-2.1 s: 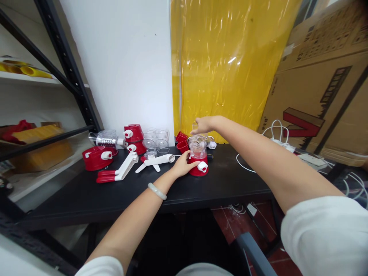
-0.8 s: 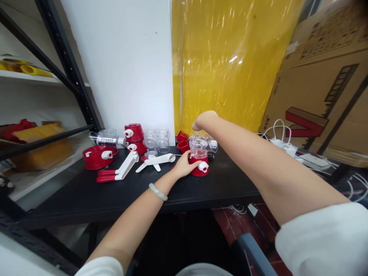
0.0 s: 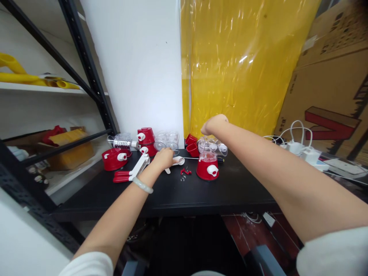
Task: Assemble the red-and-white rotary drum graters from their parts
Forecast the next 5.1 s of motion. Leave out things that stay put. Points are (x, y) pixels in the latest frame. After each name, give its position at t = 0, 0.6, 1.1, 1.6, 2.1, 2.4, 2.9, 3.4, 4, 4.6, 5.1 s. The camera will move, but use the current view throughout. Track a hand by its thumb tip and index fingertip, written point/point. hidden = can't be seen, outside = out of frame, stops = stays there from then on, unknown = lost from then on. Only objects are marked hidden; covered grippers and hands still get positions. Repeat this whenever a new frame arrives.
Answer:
white crank handle with red grip: (175, 161) (177, 158) (177, 142) (172, 146) (171, 145) (172, 145) (172, 147) stops
perforated steel grater drum: hidden hidden hidden hidden (235, 151) (239, 147) (231, 145) (220, 146) (219, 148) (217, 148) (215, 147)
left hand: (179, 162)/(177, 156) (175, 159)/(174, 158) (175, 145)/(173, 142) (171, 149)/(168, 146) (171, 148)/(166, 144) (172, 148)/(167, 145) (171, 150)/(167, 146) stops
right hand: (200, 133)/(207, 133) (195, 130)/(205, 129) (217, 133)/(217, 131) unknown

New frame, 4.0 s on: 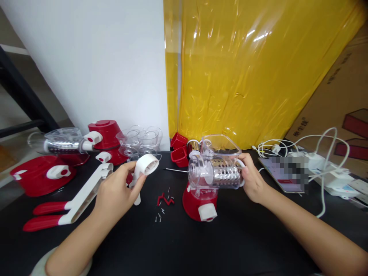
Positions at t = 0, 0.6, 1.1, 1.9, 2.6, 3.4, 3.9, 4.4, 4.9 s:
red grater base with clear housing: (203, 186) (202, 188) (200, 187) (199, 189) (200, 190) (199, 190) (199, 191) stops
white crank handle with red grip: (143, 169) (144, 169) (144, 168) (146, 169) (147, 172) (146, 175) (145, 175) (146, 176) (155, 183)
perforated steel grater drum: (222, 172) (219, 174) (216, 173) (215, 172) (209, 174) (209, 175) (209, 175) (209, 176) (205, 177)
left hand: (142, 174)/(136, 165) (143, 174)/(137, 165) (143, 175)/(138, 167) (145, 176)/(140, 168) (145, 178)/(142, 170) (148, 180)/(143, 171) (148, 179)/(143, 170) (150, 180)/(145, 170) (159, 183)/(155, 171)
right hand: (241, 168)/(231, 160) (233, 165)/(229, 163) (232, 171)/(223, 161) (233, 187)/(228, 171) (229, 189)/(218, 179) (223, 194)/(212, 174) (223, 199)/(213, 177) (222, 196)/(211, 178) (220, 199)/(210, 185)

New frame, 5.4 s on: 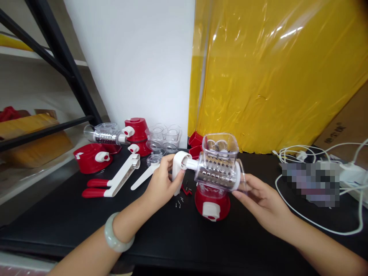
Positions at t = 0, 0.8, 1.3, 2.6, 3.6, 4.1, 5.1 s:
red grater base with clear housing: (214, 188) (214, 190) (215, 191) (217, 191) (218, 188) (219, 189) (225, 192)
white crank handle with red grip: (178, 171) (177, 173) (176, 175) (172, 200) (178, 197) (179, 195) (192, 179)
perforated steel grater drum: (218, 172) (215, 174) (218, 178) (224, 174) (225, 171) (228, 171) (230, 176)
left hand: (183, 171)/(178, 158) (180, 173)/(177, 147) (179, 176)/(183, 149) (190, 166)/(198, 151) (209, 145)/(215, 152) (211, 147)/(214, 146) (200, 156)/(203, 159)
right hand: (233, 194)/(224, 181) (234, 199)/(230, 193) (237, 202)/(230, 199) (239, 202)/(234, 205) (240, 191)/(236, 195) (242, 194)/(237, 196) (242, 207)/(231, 192)

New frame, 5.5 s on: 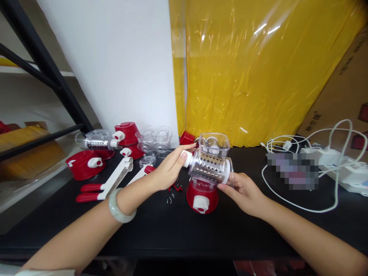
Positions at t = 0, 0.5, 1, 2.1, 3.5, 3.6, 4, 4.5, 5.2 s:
red grater base with clear housing: (205, 182) (204, 182) (204, 182) (202, 182) (202, 183) (201, 183) (200, 180) (204, 178) (199, 187)
white crank handle with red grip: (183, 162) (184, 162) (184, 162) (178, 171) (174, 185) (176, 176) (184, 139) (181, 169) (186, 146)
perforated steel grater drum: (209, 166) (211, 167) (210, 166) (212, 168) (213, 170) (212, 170) (208, 167) (218, 164) (209, 170)
left hand: (187, 154)/(195, 149) (189, 156)/(194, 144) (187, 156)/(195, 151) (179, 182)/(179, 161) (166, 203)/(164, 198) unknown
right hand: (218, 188)/(210, 184) (219, 187)/(216, 188) (217, 188)/(215, 188) (219, 190)/(219, 188) (220, 184)/(226, 158) (219, 185)/(225, 158) (216, 185)/(223, 157) (223, 182)/(231, 158) (216, 189)/(223, 161)

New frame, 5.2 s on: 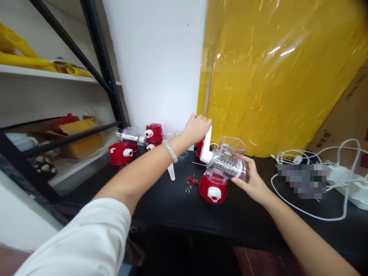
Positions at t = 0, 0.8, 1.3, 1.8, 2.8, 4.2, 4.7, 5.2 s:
red grater base with clear housing: (217, 175) (230, 183) (236, 199) (242, 200) (240, 182) (265, 145) (266, 147) (266, 150)
white crank handle with red grip: (207, 143) (197, 196) (213, 214) (238, 222) (267, 209) (279, 154) (280, 155) (281, 157)
perforated steel grater drum: (226, 163) (238, 174) (247, 183) (247, 183) (243, 162) (267, 136) (267, 138) (268, 139)
left hand: (205, 126)/(207, 126) (216, 186)/(218, 157) (241, 189)/(222, 170) (257, 212)/(227, 176) (214, 193)/(210, 171) (185, 155)/(186, 153) (183, 154)/(183, 152) (181, 154)/(181, 152)
right hand: (232, 176)/(238, 157) (245, 189)/(242, 158) (246, 161)/(240, 143) (240, 167)/(230, 142) (239, 147)/(246, 138) (265, 129)/(273, 124) unknown

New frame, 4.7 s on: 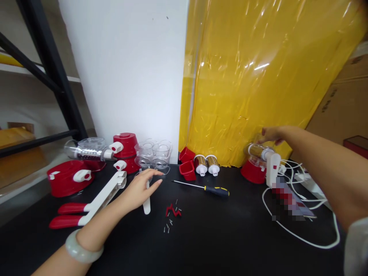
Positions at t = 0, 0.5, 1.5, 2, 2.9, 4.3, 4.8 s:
clear plastic grater housing: (162, 156) (162, 156) (162, 156) (162, 156) (166, 163) (199, 191) (202, 192)
left hand: (162, 181)/(163, 176) (159, 180)/(161, 176) (143, 175)/(143, 172) (147, 178)/(142, 173) (147, 182)/(145, 181) (140, 175)/(143, 174) (142, 183)/(145, 178)

